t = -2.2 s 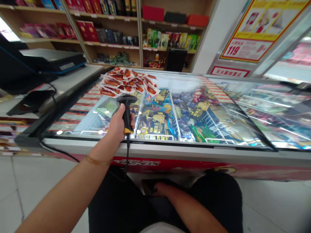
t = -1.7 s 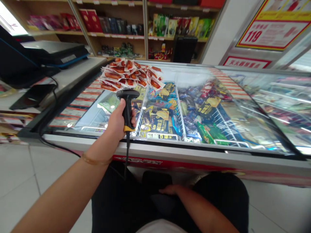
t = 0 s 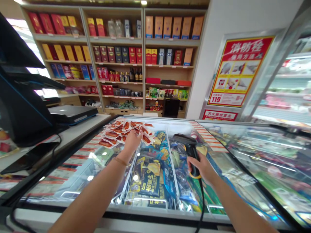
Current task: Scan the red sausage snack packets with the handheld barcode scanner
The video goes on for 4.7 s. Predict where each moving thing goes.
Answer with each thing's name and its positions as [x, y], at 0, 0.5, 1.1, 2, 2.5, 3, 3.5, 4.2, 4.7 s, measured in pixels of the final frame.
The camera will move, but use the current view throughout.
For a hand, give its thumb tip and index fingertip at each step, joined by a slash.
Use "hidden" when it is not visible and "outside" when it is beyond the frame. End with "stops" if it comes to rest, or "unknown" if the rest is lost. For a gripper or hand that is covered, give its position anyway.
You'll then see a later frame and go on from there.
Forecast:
black and yellow barcode scanner: [190, 150] [198, 149] [193, 155] [187, 161] [187, 161] [189, 162] [183, 167] [184, 167] [256, 157]
red sausage snack packet: [146, 138] [159, 147] [163, 152] [164, 168] [161, 159] [158, 140] [158, 139] [160, 141] [205, 144]
left hand: [143, 134]/[139, 134] [153, 147]/[153, 150] [159, 148]/[155, 145] [162, 156]/[157, 155] [154, 158]/[159, 154] [154, 149]/[156, 136] [154, 148]/[155, 135] [156, 150]/[156, 137] [197, 151]/[199, 140]
right hand: [187, 156]/[189, 158] [196, 152]/[196, 157] [190, 159]/[191, 161] [183, 164]/[185, 164] [184, 164]/[185, 165] [184, 168]/[187, 168] [177, 177]/[180, 177] [178, 175]/[181, 174] [245, 158]/[251, 160]

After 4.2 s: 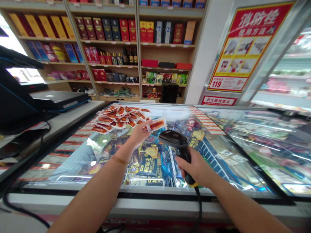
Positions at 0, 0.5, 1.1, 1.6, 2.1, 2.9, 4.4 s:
black and yellow barcode scanner: [181, 148] [256, 136] [234, 132] [184, 136] [186, 137] [185, 140] [179, 143]
red sausage snack packet: [156, 124] [204, 127] [214, 126] stops
red sausage snack packet: hidden hidden hidden [142, 123] [151, 130] [152, 126] [155, 121]
left hand: [153, 134]/[153, 122] [194, 134]/[197, 124] [183, 125]/[183, 117] [152, 129]/[152, 125] [148, 129]/[150, 125] [153, 129]/[152, 125] [151, 130]/[154, 117]
right hand: [175, 156]/[178, 156] [245, 137]/[250, 139] [225, 133]/[230, 134] [177, 137]/[182, 136] [179, 139]/[184, 140] [178, 142]/[183, 142] [173, 152]/[177, 151]

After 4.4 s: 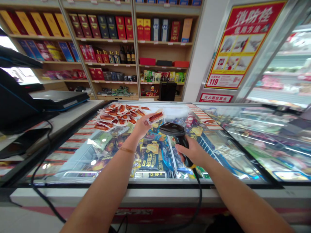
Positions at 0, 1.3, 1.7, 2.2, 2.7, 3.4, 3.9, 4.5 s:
black and yellow barcode scanner: [179, 137] [232, 127] [197, 125] [199, 129] [199, 131] [197, 134] [191, 136] [189, 138]
red sausage snack packet: [155, 117] hidden [206, 117] stops
red sausage snack packet: hidden hidden hidden hidden [166, 129] [170, 128] [163, 119] [163, 119]
left hand: [152, 127]/[154, 114] [185, 118]/[184, 112] [146, 115]/[148, 113] [149, 115]/[149, 117] [167, 121]/[162, 117] [162, 132]/[162, 131] [156, 121]/[157, 122] [157, 122]/[157, 122]
right hand: [174, 145]/[177, 144] [224, 129]/[228, 130] [191, 126]/[195, 128] [193, 130]/[196, 132] [193, 133]/[196, 134] [190, 135]/[194, 137] [187, 142]/[188, 141] [185, 146]/[188, 146]

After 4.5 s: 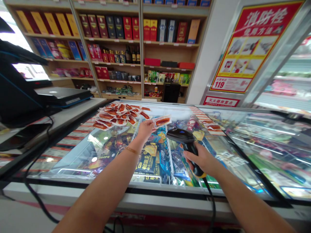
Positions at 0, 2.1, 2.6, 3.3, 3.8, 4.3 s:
black and yellow barcode scanner: [187, 143] [198, 138] [197, 140] [196, 140] [191, 143] [188, 145]
red sausage snack packet: [162, 121] [221, 135] stops
red sausage snack packet: hidden hidden [161, 129] [164, 134] [157, 121] [157, 119]
right hand: [182, 152]/[186, 152] [192, 140]/[193, 139] [191, 142]/[193, 142] [190, 143]/[193, 143] [186, 151]/[188, 150] [182, 154]/[184, 151]

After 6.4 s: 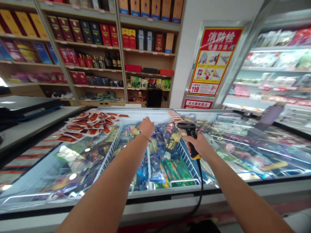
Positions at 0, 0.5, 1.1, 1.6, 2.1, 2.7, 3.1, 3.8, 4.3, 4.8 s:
black and yellow barcode scanner: [191, 134] [160, 139] [163, 138] [163, 139] [160, 143] [152, 148] [150, 149] [193, 139] [209, 138] [167, 132]
red sausage snack packet: hidden hidden [102, 127] [138, 140] [141, 141] [133, 127] [134, 125] [165, 133] [189, 133] [189, 133]
left hand: [153, 123]/[149, 120] [94, 115]/[89, 113] [101, 114]/[104, 114] [134, 128]/[134, 126] [131, 137]/[130, 139] [125, 128]/[124, 130] [124, 128]/[124, 130] [157, 133]/[156, 135] [182, 126]/[178, 124] [131, 132]/[126, 130]
right hand: [184, 137]/[188, 137] [154, 141]/[158, 141] [157, 140]/[161, 140] [157, 143]/[160, 141] [154, 146]/[158, 144] [146, 157]/[151, 153] [145, 159]/[148, 154] [185, 143]/[190, 142] [203, 141]/[206, 140] [160, 134]/[163, 134]

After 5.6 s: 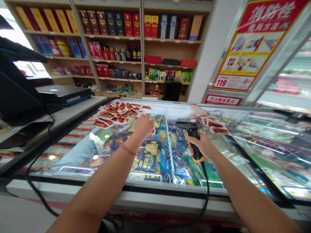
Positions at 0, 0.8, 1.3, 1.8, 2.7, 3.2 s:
black and yellow barcode scanner: [192, 135] [189, 137] [180, 140] [180, 140] [260, 136] [211, 126]
red sausage snack packet: [152, 131] [153, 124] [156, 119] [157, 119] [214, 117] hidden
left hand: [152, 120]/[149, 116] [146, 122]/[145, 123] [149, 118]/[146, 118] [150, 119]/[147, 119] [211, 119]/[211, 114] [167, 116]/[166, 111]
right hand: [186, 137]/[190, 137] [183, 139]/[187, 139] [174, 149]/[177, 147] [175, 149]/[177, 146] [249, 137]/[252, 138] [203, 128]/[207, 129]

